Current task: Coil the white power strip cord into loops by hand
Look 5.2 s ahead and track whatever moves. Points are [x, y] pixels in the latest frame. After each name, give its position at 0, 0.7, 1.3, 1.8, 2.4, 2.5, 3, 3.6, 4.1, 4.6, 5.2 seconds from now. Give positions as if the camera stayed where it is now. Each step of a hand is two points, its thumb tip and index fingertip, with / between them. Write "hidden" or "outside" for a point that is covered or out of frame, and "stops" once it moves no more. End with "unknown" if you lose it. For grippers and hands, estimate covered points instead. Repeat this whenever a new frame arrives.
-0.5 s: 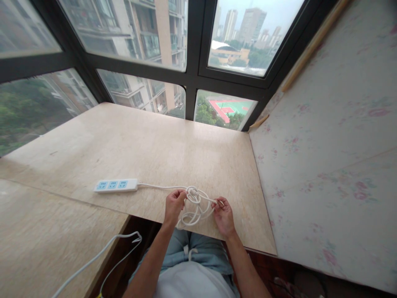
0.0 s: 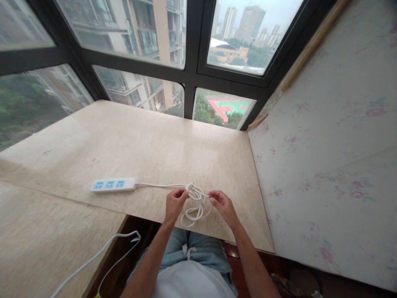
white power strip with cord: [114, 185] [112, 184] [112, 185] [113, 185] [104, 185] [97, 185] [60, 185] [53, 186] [58, 185] [61, 185] [68, 183]
left hand: [189, 192]/[189, 194] [189, 191]/[190, 193] [186, 191]/[187, 195] [178, 191]/[181, 182] [171, 185]/[173, 185] [166, 185]/[168, 184] [138, 184]/[140, 184] [135, 187]/[139, 185] [187, 193]/[190, 183] [197, 194]/[198, 186] [211, 204]/[211, 206]
right hand: [210, 199]/[209, 195] [200, 193]/[196, 194] [227, 188]/[226, 189] [237, 190]/[237, 189] [255, 173]/[255, 174] [257, 170]/[258, 171] [262, 157]/[264, 159] [257, 160]/[258, 162] [242, 172]/[243, 169] [239, 186]/[239, 183] [223, 204]/[222, 206]

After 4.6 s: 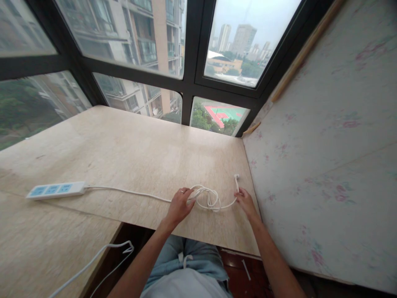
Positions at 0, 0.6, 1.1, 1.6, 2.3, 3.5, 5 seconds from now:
white power strip with cord: [56, 190] [64, 188] [64, 189] [61, 189] [59, 190] [57, 191] [36, 195]
left hand: [194, 199]/[195, 192] [208, 210]/[208, 212] [195, 212]/[195, 215] [212, 218]/[209, 215] unknown
right hand: [235, 191]/[236, 188] [220, 209]/[219, 212] [222, 208]/[221, 210] [220, 209]/[220, 210] [221, 207]/[221, 209] [222, 208]/[221, 210] [183, 218]/[177, 212]

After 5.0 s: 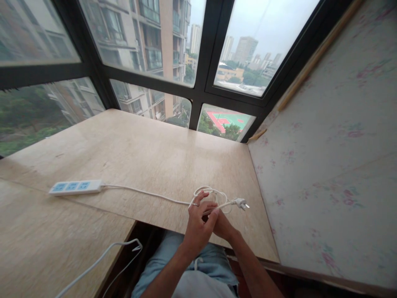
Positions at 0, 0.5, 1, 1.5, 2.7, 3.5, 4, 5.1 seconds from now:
white power strip with cord: [76, 187] [75, 187] [66, 186] [67, 185] [111, 183] [118, 184] [116, 184] [115, 181]
left hand: [216, 211]/[219, 208] [197, 204]/[198, 196] [182, 184]/[184, 183] [180, 173]/[180, 172] [208, 176]/[207, 178] [207, 176]/[206, 178] [208, 180]/[207, 182] [212, 187]/[213, 190]
right hand: [197, 217]/[191, 211] [236, 181]/[233, 180] [252, 165]/[252, 165] [236, 174]/[236, 171] [224, 195]/[220, 184] [249, 201]/[254, 204] [248, 204]/[252, 205] [221, 199]/[217, 197]

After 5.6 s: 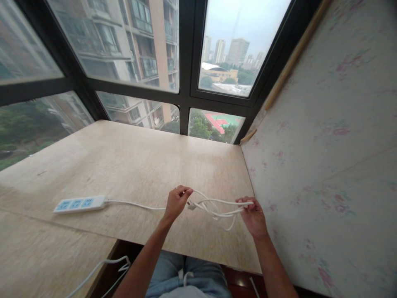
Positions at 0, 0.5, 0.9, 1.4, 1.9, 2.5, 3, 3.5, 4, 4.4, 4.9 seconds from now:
left hand: [192, 189]/[193, 193] [189, 188]/[190, 195] [189, 187]/[188, 194] [186, 187]/[185, 193] [158, 182]/[159, 187] [154, 199]/[152, 197] [197, 203]/[198, 199] [193, 199]/[197, 196] [199, 205]/[202, 205] [181, 210]/[183, 207] [179, 210]/[181, 203]
right hand: [251, 204]/[247, 206] [242, 192]/[240, 192] [225, 193]/[227, 179] [200, 198]/[199, 190] [272, 162]/[267, 163] [258, 178]/[255, 176] [237, 191]/[242, 187] [235, 204]/[240, 196] [209, 203]/[208, 205] [217, 203]/[217, 205] [212, 203]/[209, 206]

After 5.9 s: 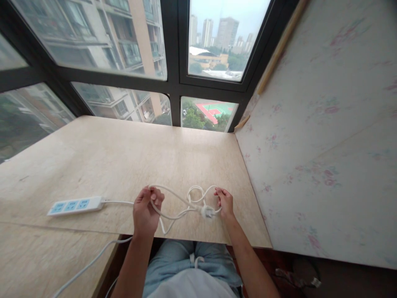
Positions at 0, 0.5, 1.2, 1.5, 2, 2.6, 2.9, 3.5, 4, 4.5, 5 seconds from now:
white power strip with cord: [76, 205] [76, 205] [75, 205] [71, 207] [67, 209] [69, 207] [71, 208] [73, 205] [72, 205] [72, 206] [67, 208]
left hand: [149, 190]/[154, 190] [148, 180]/[150, 181] [157, 184]/[159, 185] [176, 202]/[181, 211] [183, 205]/[186, 213] [180, 182]/[181, 182] [178, 178]/[180, 178] [184, 205]/[185, 193] [196, 246]/[202, 239] [204, 238]/[205, 230] [188, 222]/[192, 222]
right hand: [217, 188]/[215, 191] [218, 193]/[219, 189] [197, 212]/[193, 211] [200, 195]/[199, 192] [206, 182]/[205, 179] [198, 206]/[192, 205] [206, 210]/[201, 208] [204, 220]/[201, 206] [216, 201]/[220, 194] [212, 205]/[211, 204] [207, 199]/[207, 193]

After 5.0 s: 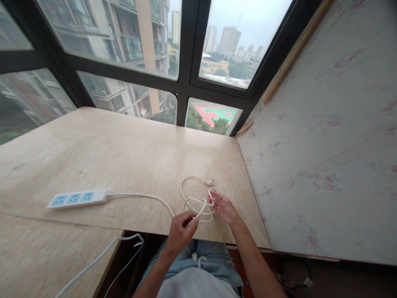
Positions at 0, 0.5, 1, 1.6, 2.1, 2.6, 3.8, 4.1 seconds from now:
left hand: [199, 218]/[201, 219] [149, 200]/[154, 201] [139, 199]/[141, 198] [162, 202]/[163, 185] [187, 195]/[190, 198] [192, 186]/[196, 186] [182, 175]/[183, 172] [169, 173]/[168, 171]
right hand: [213, 198]/[213, 193] [240, 186]/[239, 177] [244, 185]/[247, 184] [217, 202]/[213, 196] [214, 213]/[211, 214] [220, 200]/[215, 195] [206, 205]/[203, 203] [226, 196]/[223, 196]

